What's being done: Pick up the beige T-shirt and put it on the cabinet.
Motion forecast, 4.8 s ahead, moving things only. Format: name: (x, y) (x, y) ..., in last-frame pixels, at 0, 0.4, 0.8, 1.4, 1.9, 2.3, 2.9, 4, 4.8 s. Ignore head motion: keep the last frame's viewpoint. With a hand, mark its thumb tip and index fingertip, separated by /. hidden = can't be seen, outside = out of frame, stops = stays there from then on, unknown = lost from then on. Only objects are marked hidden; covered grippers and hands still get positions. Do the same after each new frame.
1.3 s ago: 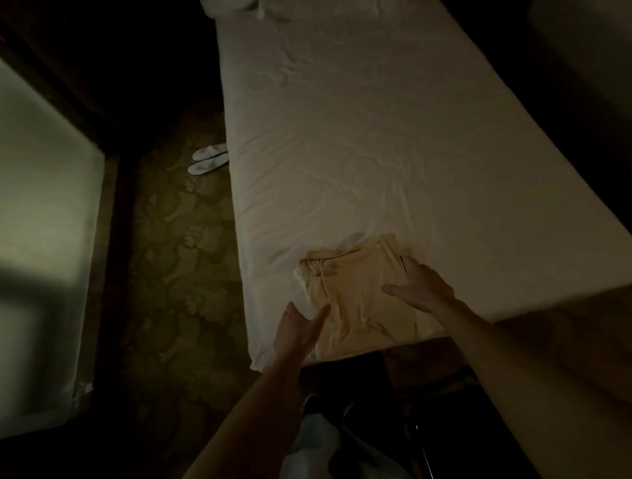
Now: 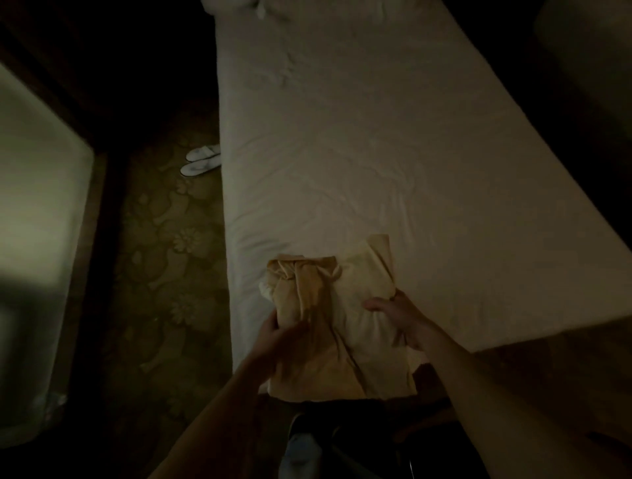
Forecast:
folded beige T-shirt: (337, 324) (235, 331) outside hidden hidden hidden hidden hidden hidden
left hand: (309, 320)/(297, 304) (185, 335)/(171, 317) outside unknown
right hand: (362, 304)/(366, 292) (268, 297)/(283, 267) outside unknown

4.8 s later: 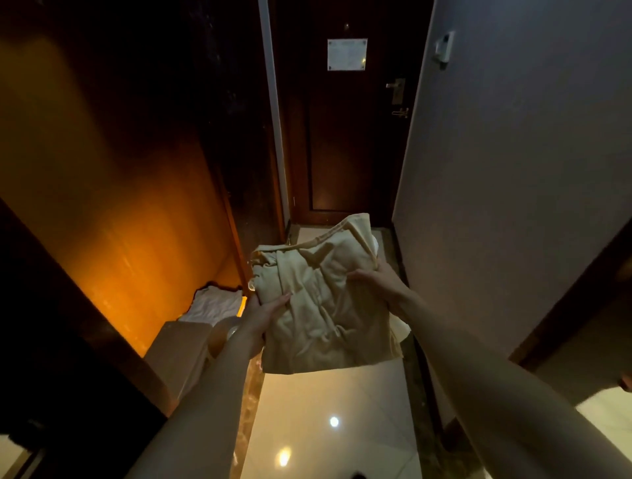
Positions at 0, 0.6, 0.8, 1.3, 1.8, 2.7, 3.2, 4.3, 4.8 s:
folded beige T-shirt: (325, 302) (299, 234) (280, 223) (243, 212) (220, 231) (215, 300) (217, 309) stops
left hand: (295, 292)/(280, 284) (278, 228)/(265, 233) (259, 220)/(246, 227) (226, 216)/(216, 220) (213, 232)/(204, 241) (209, 309)/(198, 307) (207, 320)/(200, 322) (218, 305)/(196, 305) (222, 304)/(199, 302)
right hand: (346, 275)/(351, 259) (310, 209)/(312, 203) (287, 199)/(290, 195) (246, 190)/(244, 187) (220, 214)/(213, 214) (216, 282)/(211, 275) (216, 294)/(214, 284) (207, 304)/(198, 297) (207, 300)/(198, 295)

